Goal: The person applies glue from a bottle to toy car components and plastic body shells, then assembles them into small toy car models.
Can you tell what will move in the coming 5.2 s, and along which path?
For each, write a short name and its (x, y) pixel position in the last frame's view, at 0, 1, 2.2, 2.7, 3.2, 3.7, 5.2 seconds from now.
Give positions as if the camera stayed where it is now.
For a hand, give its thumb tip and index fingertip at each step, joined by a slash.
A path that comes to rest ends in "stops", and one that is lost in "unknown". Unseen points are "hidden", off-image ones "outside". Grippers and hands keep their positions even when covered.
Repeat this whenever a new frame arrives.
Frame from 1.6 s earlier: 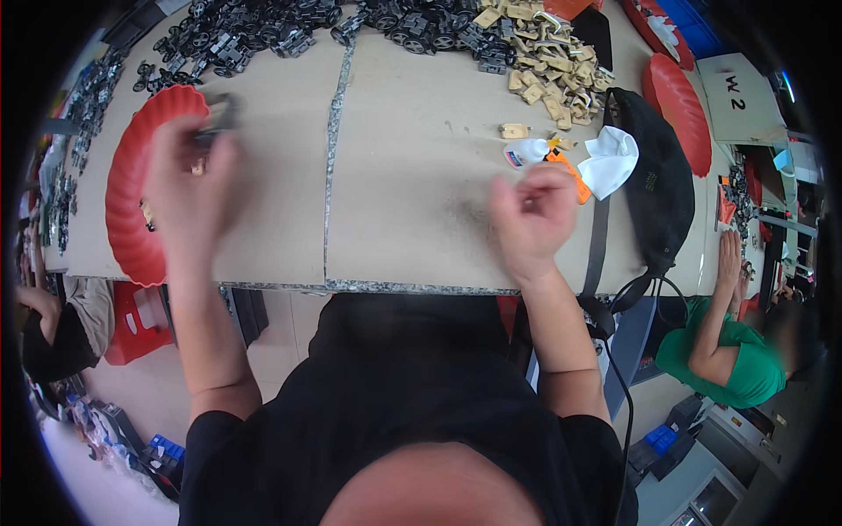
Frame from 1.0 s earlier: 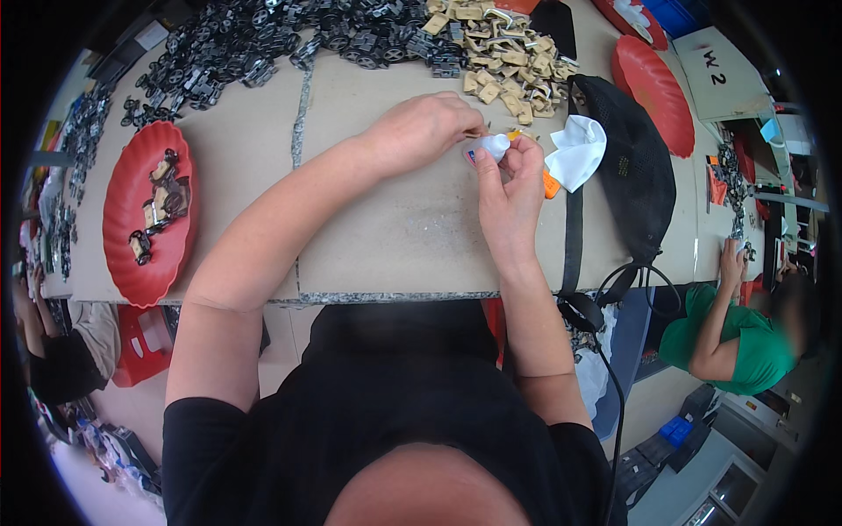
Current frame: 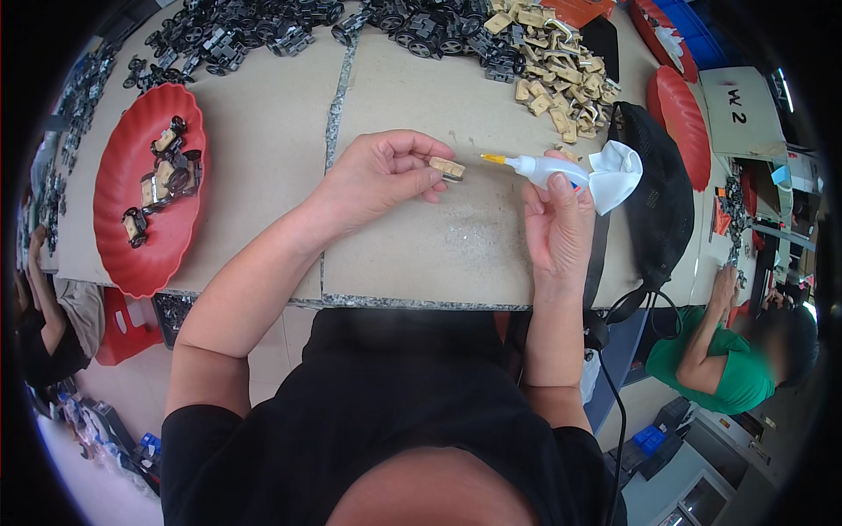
white glue bottle with yellow nozzle: (550, 171) (525, 190) (524, 197) (525, 194) (537, 160) (530, 160) (530, 160)
tan plastic toy car shell: (446, 168) hidden (443, 175) (444, 166) (450, 166) (486, 176) (461, 174)
right hand: (557, 175)/(552, 156) (511, 196)/(527, 175) (503, 202)/(526, 183) (506, 198)/(527, 180) (523, 165)/(549, 145) (535, 192)/(533, 165) (480, 189)/(471, 178)

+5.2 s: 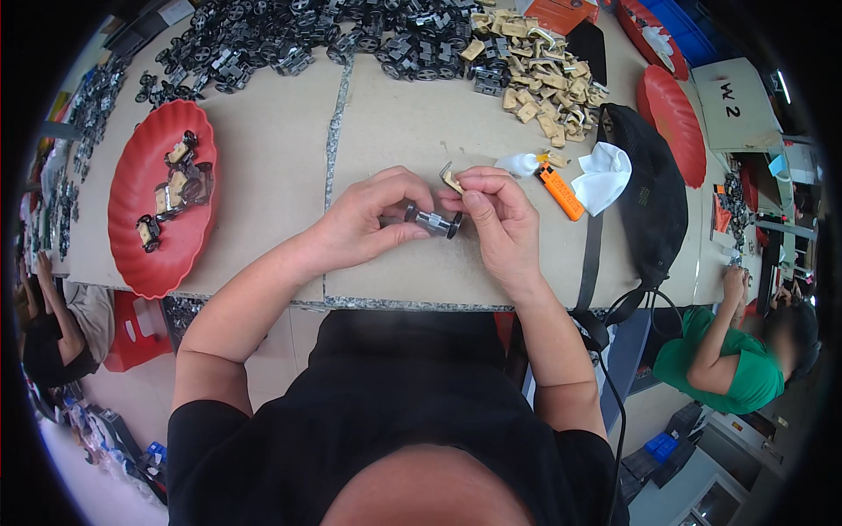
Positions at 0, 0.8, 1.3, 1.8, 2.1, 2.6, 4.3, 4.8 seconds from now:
tan plastic toy car shell: (451, 180) (435, 203) (432, 205) (433, 210) (428, 211) (425, 221) (420, 230) (421, 229)
black wheeled toy car chassis: (433, 221) (424, 217) (425, 218) (427, 221) (423, 221) (420, 229) (416, 238) (417, 237)
left hand: (422, 234)/(429, 219) (413, 232)/(437, 189) (411, 227)/(436, 187) (417, 230)/(439, 192) (412, 228)/(434, 197) (410, 236)/(416, 212) (410, 247)/(408, 229) (411, 244)/(411, 224)
right hand: (471, 194)/(462, 184) (452, 208)/(448, 210) (447, 210)/(443, 213) (446, 215)/(443, 217) (442, 227)/(440, 215) (431, 250)/(436, 224) (430, 257)/(431, 234) (435, 254)/(434, 231)

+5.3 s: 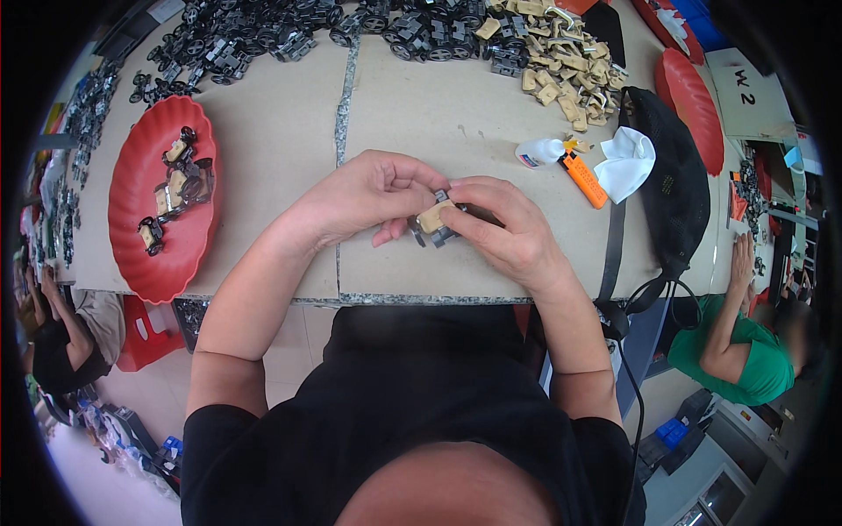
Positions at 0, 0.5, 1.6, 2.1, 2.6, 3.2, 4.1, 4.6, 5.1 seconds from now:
tan plastic toy car shell: (433, 217) (444, 189) (448, 205) (448, 221) (448, 215) (451, 222) (201, 179) stops
black wheeled toy car chassis: (437, 229) (451, 188) (454, 200) (446, 233) (446, 225) (449, 231) (203, 182) stops
tan plastic toy car shell: hidden hidden hidden hidden hidden hidden hidden (511, 113) (469, 148)
left hand: (434, 195)/(444, 190) (441, 189)/(447, 169) (440, 211)/(447, 180) (436, 212)/(462, 208) (422, 238)/(433, 212) (431, 236)/(438, 215) (425, 100)/(438, 78) (505, 116)/(501, 112) (448, 139)/(467, 131)
right hand: (464, 226)/(452, 210) (468, 201)/(464, 174) (451, 223)/(452, 200) (452, 255)/(453, 214) (451, 245)/(460, 218) (449, 245)/(458, 218) (524, 166)/(552, 143) (545, 160)/(554, 141) (559, 164)/(560, 141)

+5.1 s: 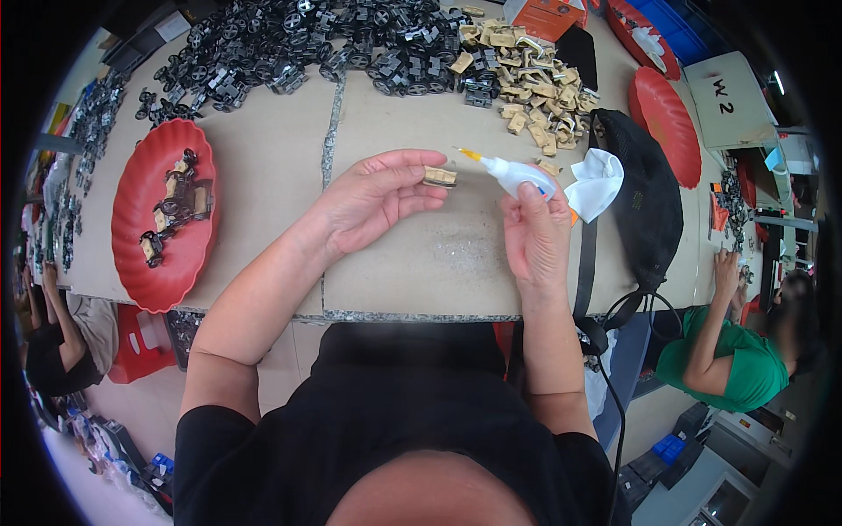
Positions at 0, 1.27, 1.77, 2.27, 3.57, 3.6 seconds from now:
white glue bottle with yellow nozzle: (521, 179) (504, 200) (502, 201) (499, 204) (515, 181) (513, 183)
left hand: (421, 169)/(439, 160) (427, 193)/(437, 178) unknown
right hand: (524, 187)/(526, 165) (496, 208)/(510, 189) (492, 209)/(507, 190) (483, 211)/(504, 193) (503, 192)/(532, 170) (501, 192)/(529, 170)

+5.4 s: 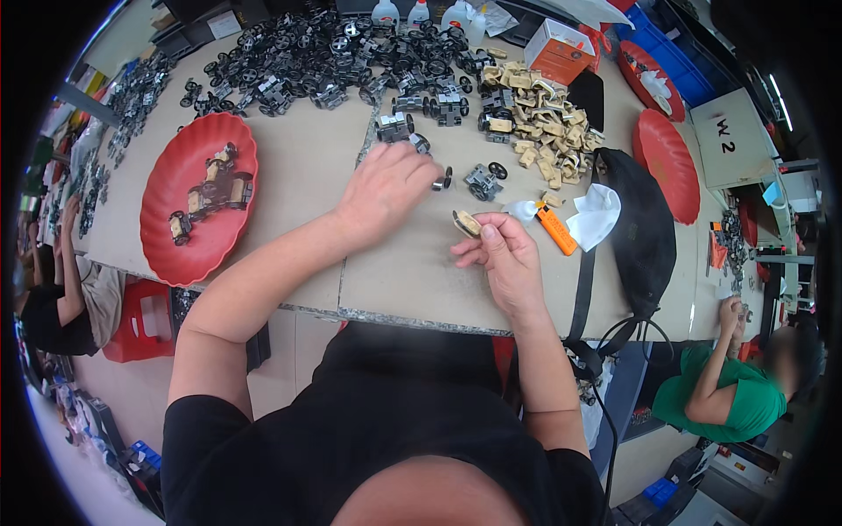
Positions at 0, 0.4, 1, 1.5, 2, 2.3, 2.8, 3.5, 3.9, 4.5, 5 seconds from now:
tan plastic toy car shell: (467, 224) (477, 213) (441, 224) (439, 234) (440, 236) (439, 240) (437, 241) (433, 253) stops
black wheeled toy car chassis: (438, 178) (441, 223) (431, 246) (434, 246) (433, 246) (433, 247) (432, 247) (426, 260) stops
left hand: (427, 194)/(434, 171) (419, 235)/(432, 223) (425, 258)/(438, 212) (424, 258)/(446, 219) (424, 259)/(446, 225) (425, 257)/(446, 226) (424, 256)/(440, 228) (418, 271)/(423, 249) (417, 275)/(422, 258) stops
right hand: (491, 226)/(473, 220) (496, 222)/(479, 214) (458, 235)/(451, 230) (455, 244)/(452, 242) (452, 247)/(449, 244) (453, 246)/(449, 248) (451, 249)/(445, 246) (439, 275)/(441, 254) (436, 279)/(439, 258) stops

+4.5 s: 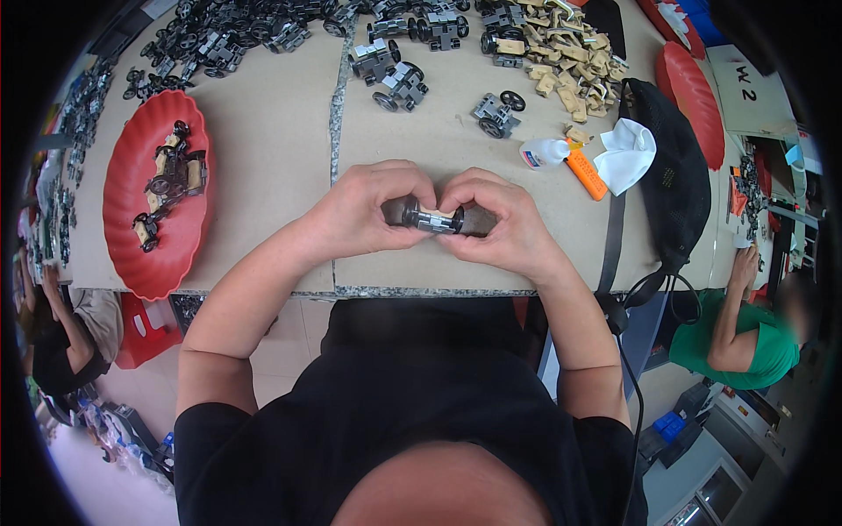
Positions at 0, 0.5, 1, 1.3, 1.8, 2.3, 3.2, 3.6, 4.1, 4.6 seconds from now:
tan plastic toy car shell: (437, 212) (438, 219) (439, 219) (446, 197) (442, 188) (447, 194) (448, 204) (437, 208) (447, 205) (444, 213)
black wheeled toy car chassis: (434, 222) (435, 228) (436, 228) (447, 216) (447, 181) (450, 188) (451, 196) (440, 224) stops
left hand: (427, 231)/(427, 208) (428, 238)/(430, 216) (428, 238)/(430, 216) (421, 190)/(429, 165) (438, 184)/(437, 169) (434, 199)/(434, 175) (441, 211)/(435, 184) (417, 195)/(442, 190) (420, 236)/(429, 200) (428, 236)/(430, 211)
right hand: (449, 240)/(451, 212) (452, 246)/(453, 221) (453, 246)/(454, 221) (468, 228)/(461, 206) (463, 194)/(461, 158) (452, 206)/(447, 175) (452, 214)/(447, 188) (451, 238)/(448, 177) (449, 236)/(459, 206) (449, 244)/(454, 215)

